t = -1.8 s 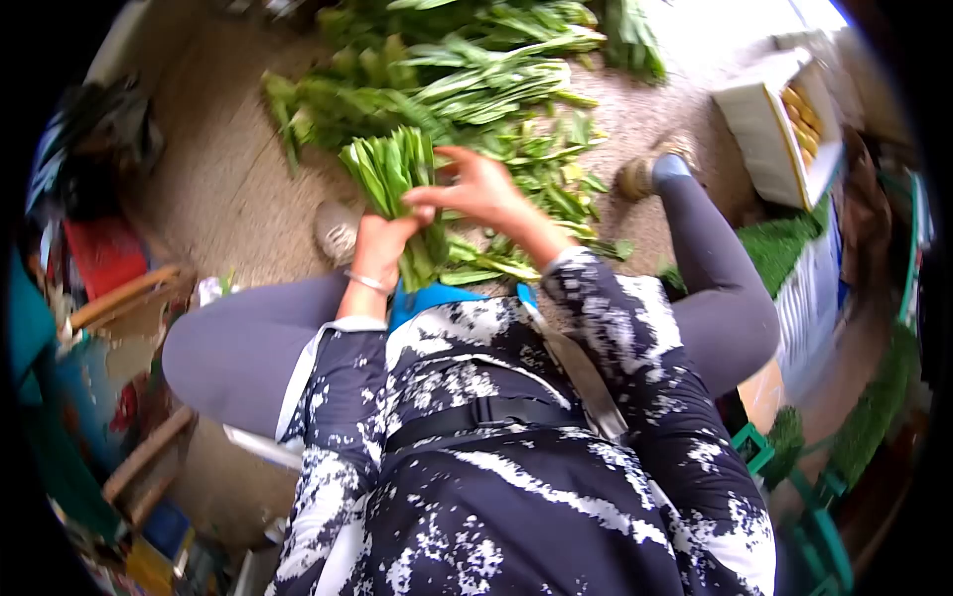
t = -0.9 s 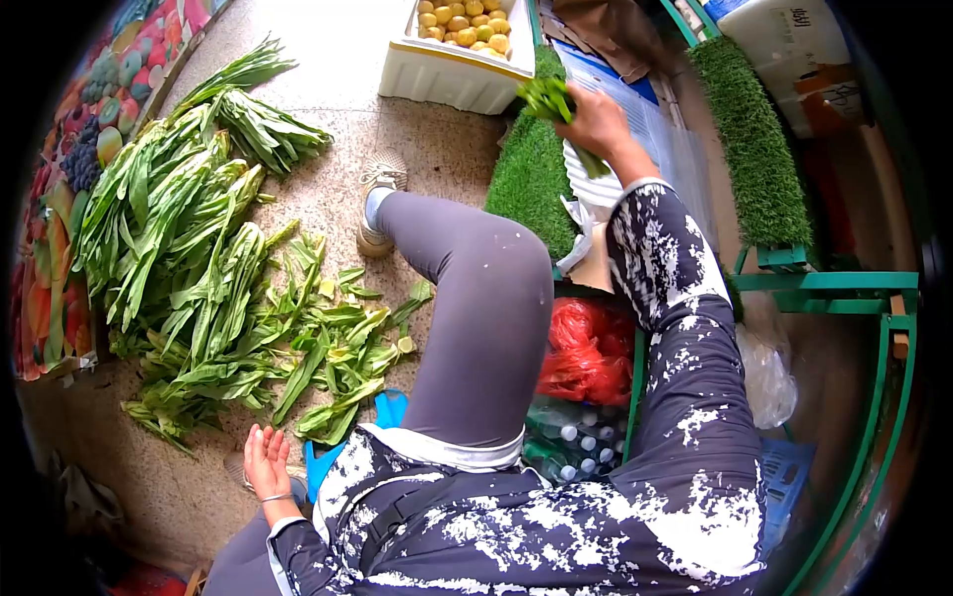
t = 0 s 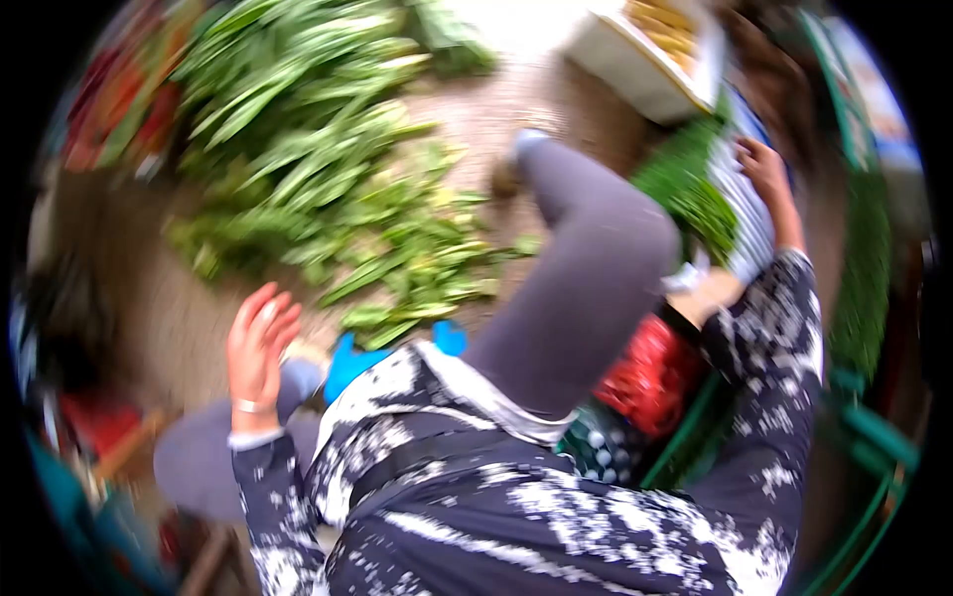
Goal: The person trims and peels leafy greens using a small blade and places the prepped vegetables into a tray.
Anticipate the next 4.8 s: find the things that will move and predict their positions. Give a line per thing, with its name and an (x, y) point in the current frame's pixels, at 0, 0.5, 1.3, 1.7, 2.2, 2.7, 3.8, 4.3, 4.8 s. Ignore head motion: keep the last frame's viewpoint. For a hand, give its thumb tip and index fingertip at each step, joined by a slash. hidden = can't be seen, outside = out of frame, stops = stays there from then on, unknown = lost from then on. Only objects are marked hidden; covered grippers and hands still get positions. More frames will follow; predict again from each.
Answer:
small knife with green handle: hidden hidden (422, 136) (457, 193) (415, 231) (366, 281) (335, 284) (331, 280) (443, 262)
large leafy lettuce head: (328, 164) (328, 164) (335, 164) (337, 140) (290, 213) (238, 253) (272, 281) (269, 278) (312, 256)
left hand: (266, 305)/(271, 286) (216, 320)/(218, 308) (251, 298)/(253, 286) (301, 309)/(303, 296) (318, 225)/(340, 213) (243, 240)/(258, 221) (279, 265)/(296, 253) (280, 282)/(292, 267) (327, 296)/(338, 270)
right hand: (737, 150)/(734, 138) (376, 131)/(381, 134) (393, 120)/(400, 127) (446, 142)/(446, 154) (373, 243)/(382, 234) (348, 246)/(335, 236) (321, 291)/(318, 257) (338, 280)/(336, 285) (454, 222)/(442, 237)

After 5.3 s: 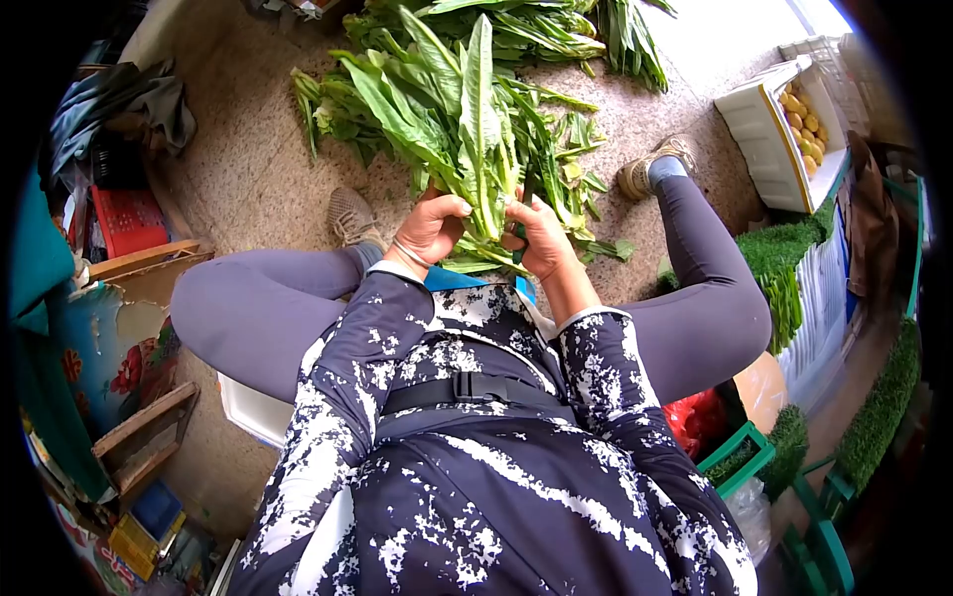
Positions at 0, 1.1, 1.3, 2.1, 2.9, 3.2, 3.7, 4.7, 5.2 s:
small knife with green handle: (521, 226) (539, 204) (537, 203) (528, 196) (519, 206) (516, 209) (531, 215) hidden hidden
large leafy lettuce head: (459, 149) (459, 142) (460, 138) (470, 132) (451, 124) (439, 127) (417, 129) (468, 149) (466, 163)
left hand: (466, 210)/(479, 164) (494, 193)/(500, 167) (493, 187)/(501, 162) (464, 170)/(476, 156) (480, 182)/(490, 173) (470, 182)/(472, 170) (463, 181)/(467, 167) (469, 234)/(469, 215) (426, 219)/(406, 189)
right hand: (505, 201)/(504, 187) (518, 202)/(524, 200) (550, 190)/(549, 193) (507, 193)/(501, 179) (490, 204)/(502, 175) (494, 205)/(502, 205) (512, 197)/(514, 202) (563, 118)/(556, 109) (601, 145)/(600, 143)

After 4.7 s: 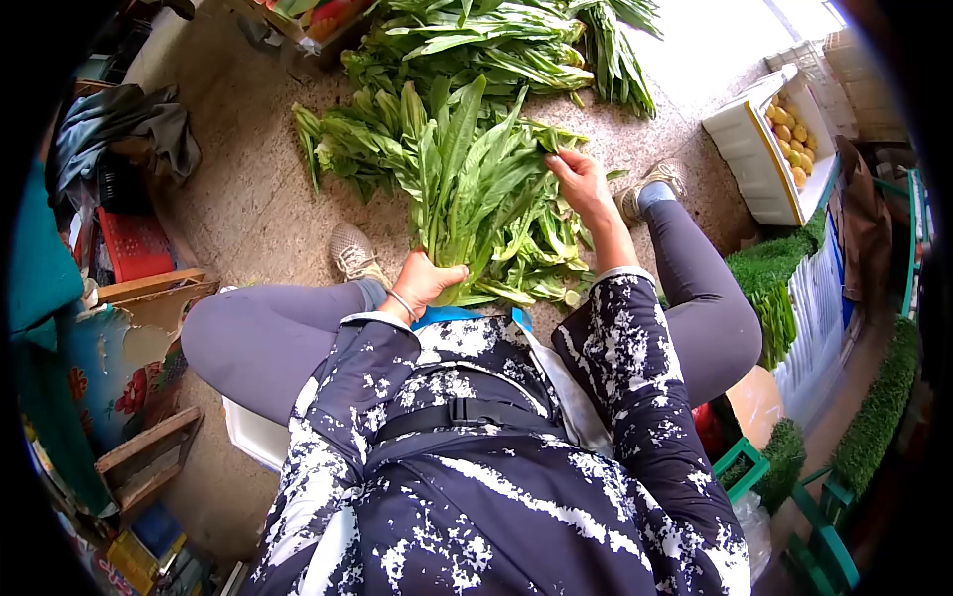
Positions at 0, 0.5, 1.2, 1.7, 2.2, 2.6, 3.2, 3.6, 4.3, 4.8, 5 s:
small knife with green handle: hidden hidden hidden hidden hidden hidden (468, 127) (574, 185) (531, 204) (539, 230) (543, 246)
large leafy lettuce head: (462, 186) (460, 200) (302, 126) (262, 371) (239, 327) (209, 251) stops
small slender lettuce head: hidden hidden hidden hidden (416, 136) (413, 123) (415, 130) (473, 157) (458, 190) (463, 200) (456, 203)
left hand: (464, 270)/(463, 252) (423, 256)/(403, 228) (249, 230)/(218, 200) (248, 389)/(253, 385) (225, 355)/(225, 352) (289, 164)/(287, 146) (388, 169)/(374, 137) (466, 193)/(460, 159) (457, 215)/(479, 192) (442, 213)/(459, 195) (435, 211)/(452, 195)
right hand: (550, 155)/(543, 146) (589, 178)/(589, 175) (576, 177)/(577, 191) (535, 198)/(540, 210) (491, 170)/(491, 174) (418, 118)/(432, 111) (440, 133)/(438, 118) (541, 183)/(541, 162) (526, 207)/(522, 196) (553, 213)/(547, 225) (555, 210)/(540, 229)

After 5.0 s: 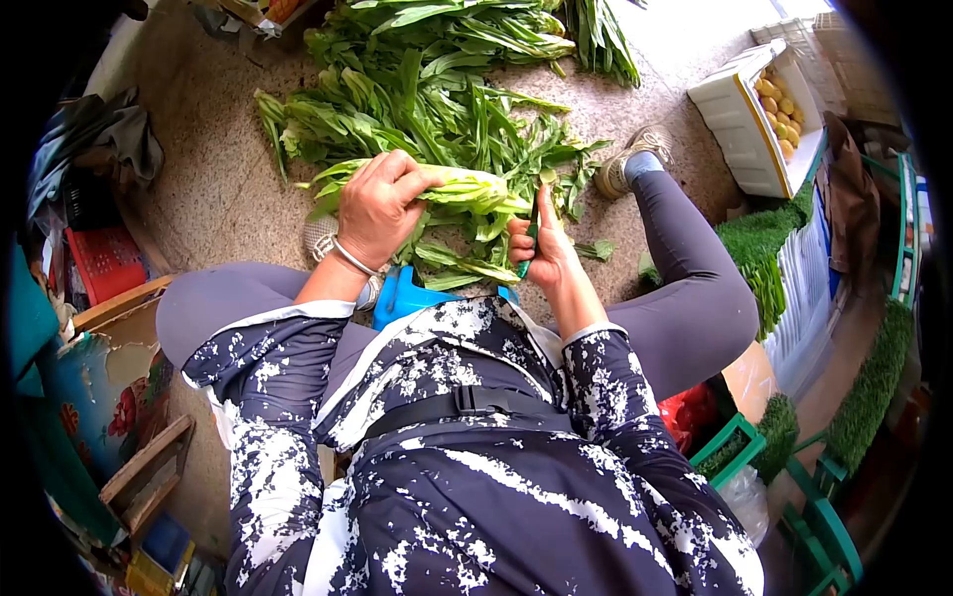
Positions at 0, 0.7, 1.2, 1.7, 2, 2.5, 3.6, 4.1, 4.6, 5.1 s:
small knife with green handle: (532, 226) (532, 199) (520, 222) (487, 232) (470, 238) hidden hidden (428, 144) (380, 123) (480, 179)
small slender lettuce head: (439, 189) (408, 211) (338, 181) (314, 180) (116, 446) (249, 342) hidden hidden hidden hidden
long pale-stemmed lettuce head: hidden hidden hidden hidden hidden (307, 148) (345, 96) (322, 139) (214, 83) (373, 142)
left hand: (417, 199)/(435, 181) (452, 275)/(435, 254) (417, 231)/(412, 222) (373, 228)/(359, 220) (129, 417)/(134, 401) (287, 343)/(294, 353) (241, 163)/(247, 154) (299, 132)/(333, 132) (240, 71)/(215, 52) (360, 152)/(386, 106)
right hand: (544, 188)/(527, 208) (497, 201)/(498, 200) (487, 220)/(490, 213) (473, 216)/(468, 211) (450, 213)/(449, 211) (463, 220)/(465, 218) (339, 130)/(347, 110) (408, 168)/(394, 157) (384, 142)/(377, 107) (475, 187)/(488, 136)

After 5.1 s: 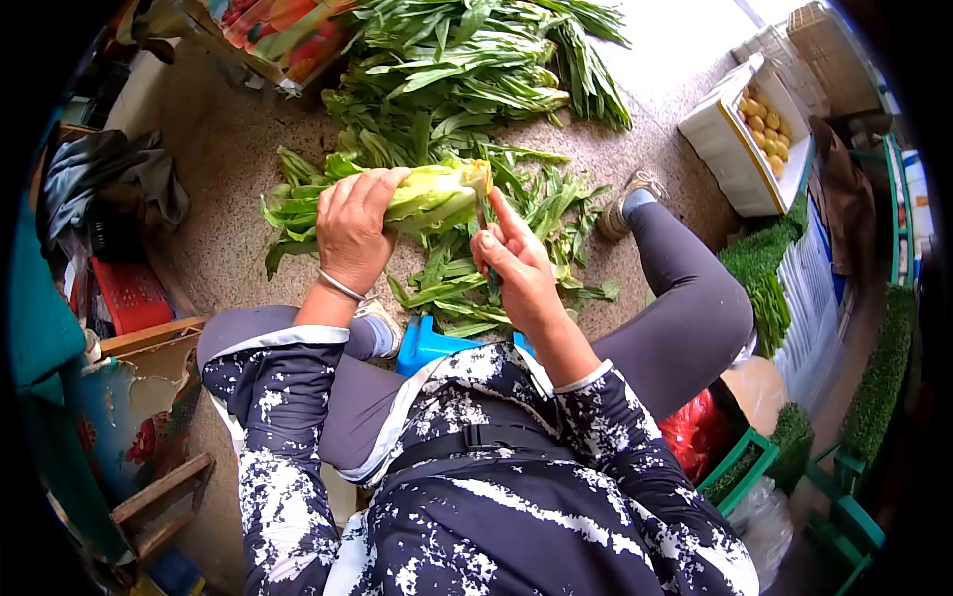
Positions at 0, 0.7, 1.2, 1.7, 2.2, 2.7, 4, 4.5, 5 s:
small knife with green handle: (487, 231) (493, 215) (502, 243) (510, 281) (501, 268) (491, 256) (488, 262) (481, 274) (474, 285)
long pale-stemmed lettuce head: (395, 201) (414, 210) (417, 227) (409, 219) (452, 182) (370, 204) (345, 227) (347, 241) (365, 258)
left hand: (383, 210)/(404, 170) (413, 222)/(440, 193) (421, 236)/(441, 210) (427, 238)/(455, 224) (437, 310)/(420, 252) (445, 253)/(441, 229) (416, 256)/(405, 218) (422, 260)/(412, 228) (400, 241)/(407, 232)
right hand: (482, 238)/(492, 192) (489, 222)/(484, 202) (503, 240)/(496, 229) (504, 240)/(485, 253) (499, 242)/(495, 233) (472, 267)/(473, 246) (457, 270)/(459, 246) (471, 262)/(469, 252) (473, 248)/(463, 240)

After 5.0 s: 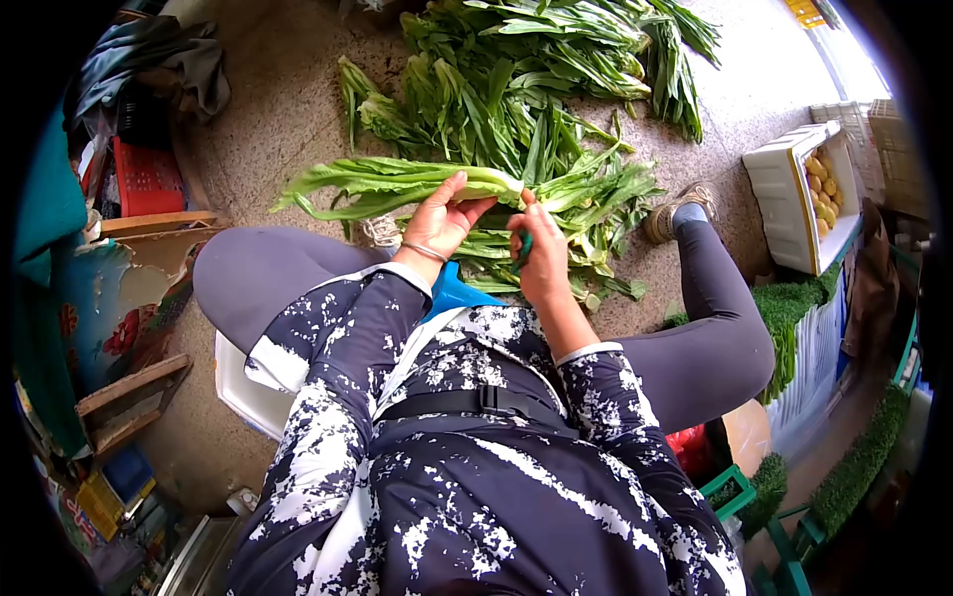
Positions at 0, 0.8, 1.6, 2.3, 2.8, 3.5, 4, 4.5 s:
small knife with green handle: (524, 243) (557, 246) (552, 251) (536, 250) (449, 225) (284, 192) (341, 177) (390, 167)
long pale-stemmed lettuce head: (417, 185) (309, 121) (272, 300) (283, 306) (272, 295) (259, 208) (312, 182) (352, 184)
left hand: (461, 176)/(468, 170) (344, 120)/(365, 112) (313, 316)/(296, 330) (261, 301)/(261, 313) (283, 297)/(270, 323) (279, 260)/(254, 260) (310, 241)/(288, 228) (324, 220)/(312, 211)
right hand: (536, 205)/(524, 195) (579, 206)/(569, 213) (555, 210)/(544, 221) (533, 207)/(521, 218) (505, 191)/(498, 194) (261, 188)/(259, 185) (345, 173)/(349, 164) (372, 144)/(372, 147)

